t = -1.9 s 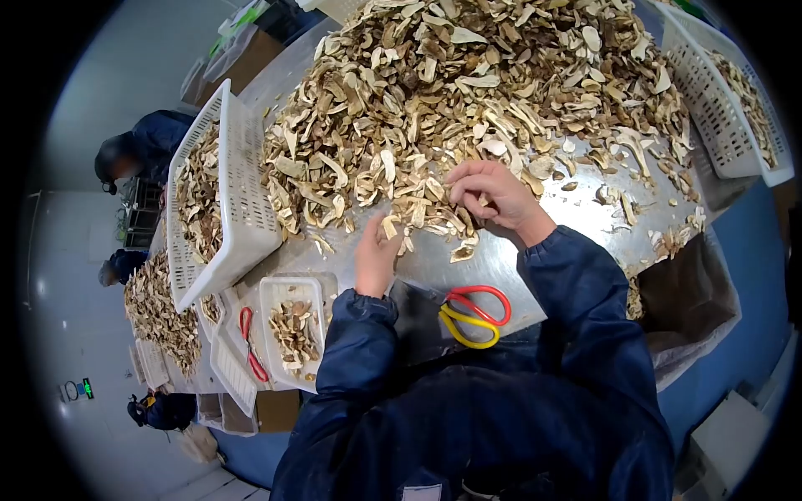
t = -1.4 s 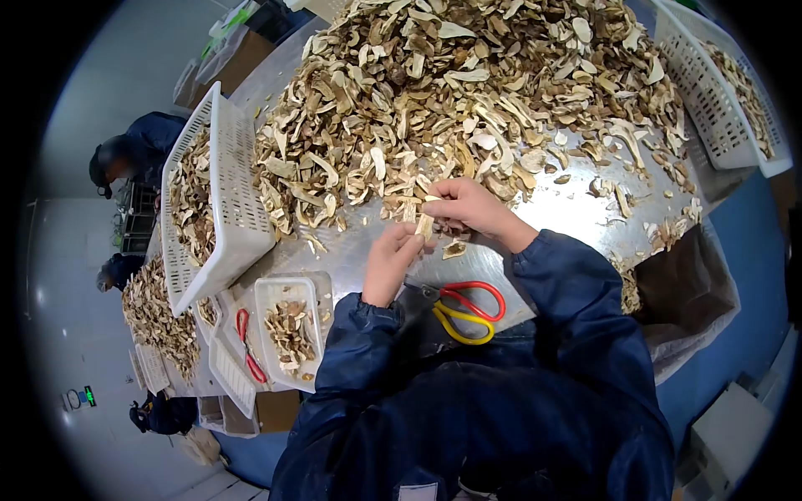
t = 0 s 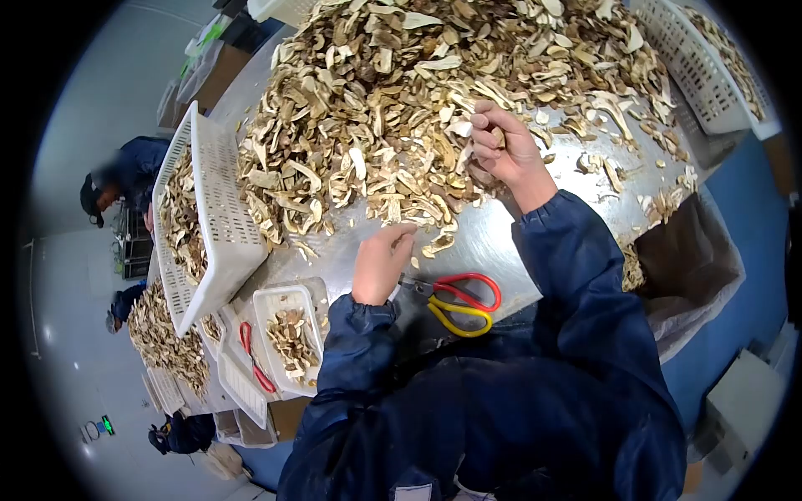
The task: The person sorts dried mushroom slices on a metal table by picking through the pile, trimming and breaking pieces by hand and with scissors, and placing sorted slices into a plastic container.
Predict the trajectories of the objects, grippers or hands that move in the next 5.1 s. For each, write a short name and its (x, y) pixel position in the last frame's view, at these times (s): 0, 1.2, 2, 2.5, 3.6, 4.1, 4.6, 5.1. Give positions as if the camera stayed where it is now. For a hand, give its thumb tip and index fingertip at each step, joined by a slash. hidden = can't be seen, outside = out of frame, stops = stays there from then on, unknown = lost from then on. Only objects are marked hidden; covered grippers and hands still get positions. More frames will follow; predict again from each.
handful of dried mushroom slices: hidden (419, 225) (414, 233) (407, 244) (397, 241) (338, 245) stops
small bunch of dried mushroom pieces: (496, 137) (507, 132) (512, 128) (511, 130) (437, 178) hidden hidden hidden
left hand: (409, 241)/(411, 223) (415, 222)/(419, 199) (426, 224)/(429, 204) (409, 216)/(410, 221) (367, 227)/(395, 206) (321, 226)/(328, 207) stops
right hand: (488, 111)/(479, 104) (506, 103)/(488, 100) (512, 100)/(494, 98) (507, 101)/(490, 100) (446, 133)/(421, 152) (410, 213)/(414, 202) (386, 197)/(394, 190) (384, 218)/(392, 208)

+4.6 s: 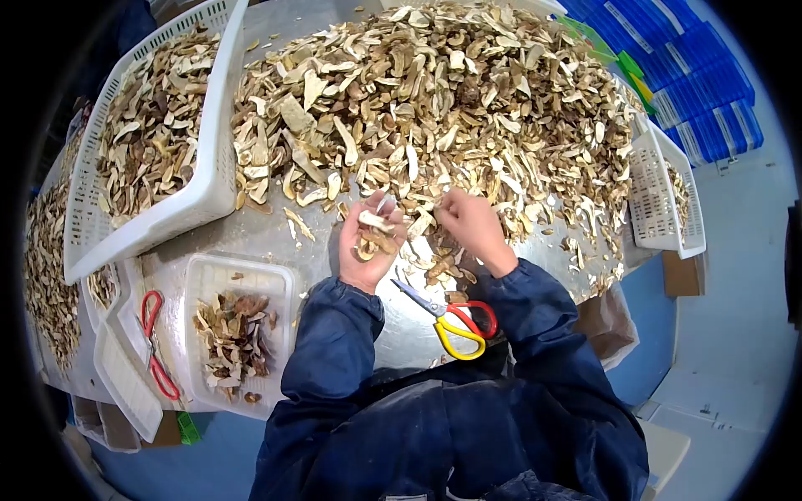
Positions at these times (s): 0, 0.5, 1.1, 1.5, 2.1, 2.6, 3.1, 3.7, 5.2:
handful of dried mushroom slices: (375, 234) (377, 234) (381, 235) (397, 247) (400, 244) (408, 255) (395, 235) (375, 234) (365, 237)
left hand: (356, 204)/(376, 194) (358, 204)/(377, 191) (362, 204)/(386, 190) (403, 220)/(410, 200) (411, 224)/(408, 215) (419, 233)/(416, 229) (406, 227)/(409, 210) (358, 205)/(376, 190) (348, 209)/(354, 201)
right hand: (443, 211)/(451, 208) (430, 229)/(442, 223) (465, 211)/(467, 222) (426, 230)/(433, 244) (422, 233)/(428, 230) (427, 240)/(430, 245) (439, 246)/(442, 258) (449, 192)/(455, 196) (433, 224)/(435, 215)

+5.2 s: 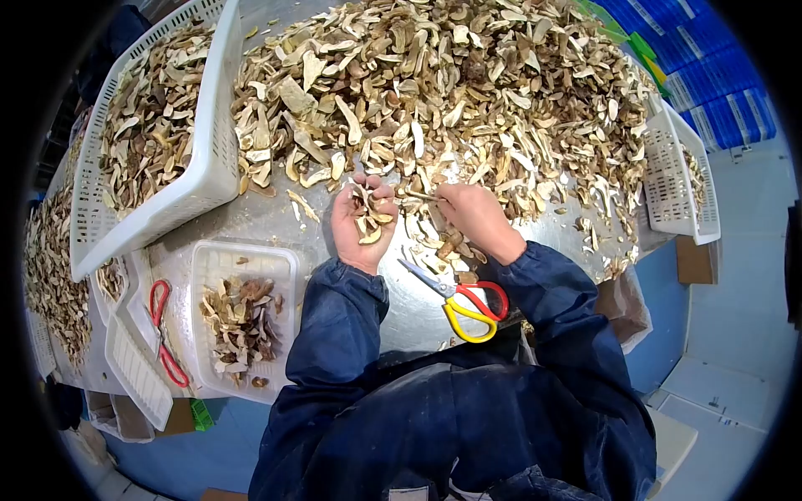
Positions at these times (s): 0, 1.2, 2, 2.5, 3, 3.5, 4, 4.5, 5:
handful of dried mushroom slices: (368, 217) (404, 227) (382, 223) (372, 217) (372, 217) (376, 217) (375, 217) (372, 217) (369, 217)
left hand: (350, 188)/(357, 180) (420, 206)/(421, 204) (396, 196)/(399, 174) (361, 186)/(365, 169) (360, 185)/(365, 168) (363, 185)/(369, 169) (362, 184)/(369, 167) (358, 183)/(364, 167) (353, 185)/(356, 167)
right hand: (441, 202)/(443, 193) (430, 223)/(438, 221) (417, 137)/(432, 142) (465, 172)/(472, 178) (453, 187)/(447, 175) (462, 168)/(458, 162) (455, 156)/(462, 153) (475, 152)/(469, 152) (414, 179)/(419, 167)

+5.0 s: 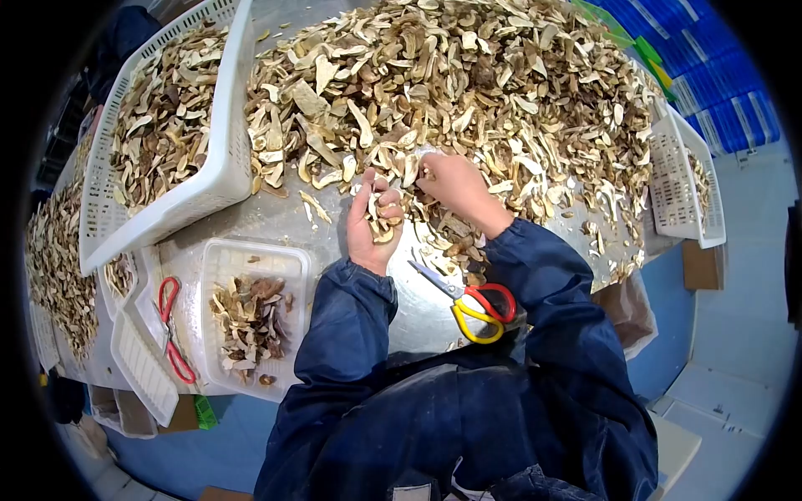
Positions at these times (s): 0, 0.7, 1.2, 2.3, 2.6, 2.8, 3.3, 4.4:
handful of dried mushroom slices: (380, 218) (377, 218) (379, 219) (385, 216) (382, 231) (376, 232) (356, 222) (347, 214)
left hand: (365, 186)/(368, 169) (361, 185)/(364, 169) (363, 186)/(366, 170) (363, 188)/(371, 173) (360, 206)/(368, 190) (349, 209)/(357, 194) (329, 204)/(331, 189) (321, 199)/(323, 183)
right hand: (425, 181)/(429, 170) (430, 203)/(431, 191) (435, 211)/(446, 198) (449, 217)/(440, 210) (422, 188)/(419, 182) (422, 161)/(417, 158) (414, 169)/(424, 170) (414, 194)/(416, 186)

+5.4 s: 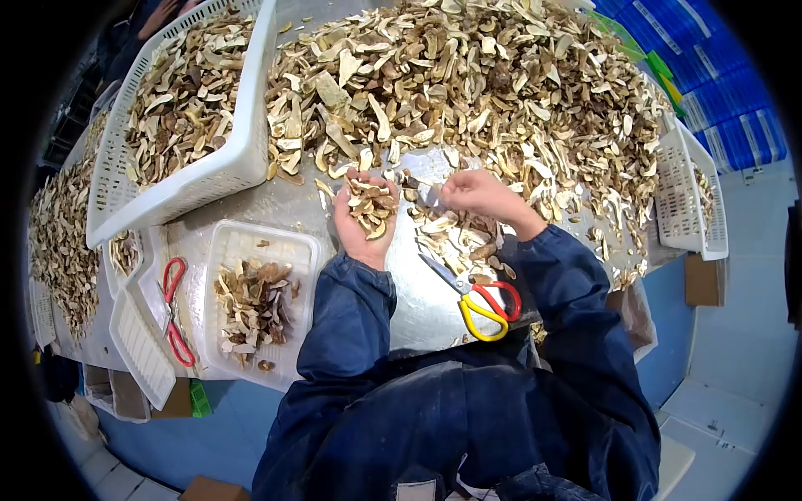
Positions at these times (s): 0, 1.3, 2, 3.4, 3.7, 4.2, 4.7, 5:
pale dried mushroom slice: hidden (456, 264) (518, 309) (549, 277) stops
left hand: (346, 185)/(350, 171) (458, 270)/(466, 254) (513, 317)/(502, 319) (426, 201)/(424, 190) (381, 203)/(382, 190) (419, 177)/(406, 170) (403, 183)/(400, 176) (432, 185)/(433, 183)
right hand: (446, 199)/(447, 200) (469, 281)/(460, 270) (522, 314)/(526, 323) (552, 255)/(543, 255) (549, 254)/(539, 256) stops

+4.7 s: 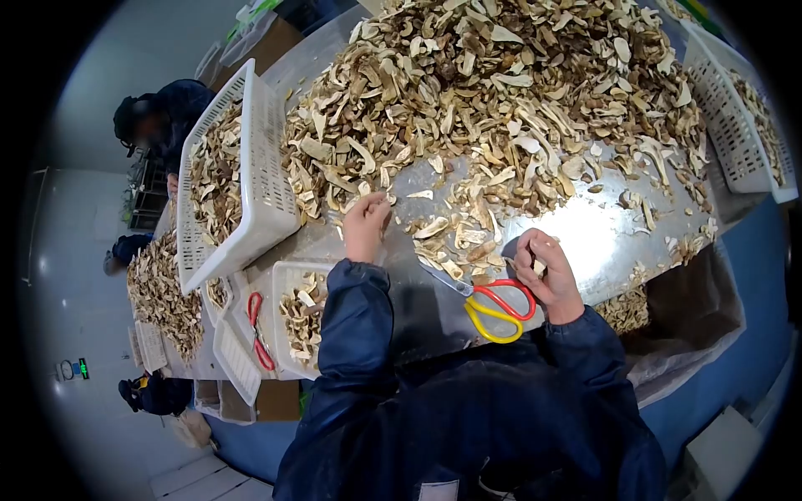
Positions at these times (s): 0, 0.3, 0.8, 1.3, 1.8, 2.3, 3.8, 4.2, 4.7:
handful of brown mushroom pieces: hidden hidden hidden hidden (458, 265) (449, 264) (413, 246) stops
left hand: (385, 206)/(385, 200) (401, 202)/(406, 199) (489, 255)/(486, 246) (457, 235)/(453, 204) (461, 240)/(476, 226) (447, 231)/(456, 227) (402, 222)/(405, 218) stops
right hand: (534, 241)/(523, 244) (528, 241)/(520, 247) (506, 249)/(501, 252) (520, 250)/(519, 253) (535, 210)/(540, 212) (527, 197)/(531, 194) (519, 184)/(517, 178) (496, 193)/(499, 200) (506, 224)/(507, 221)

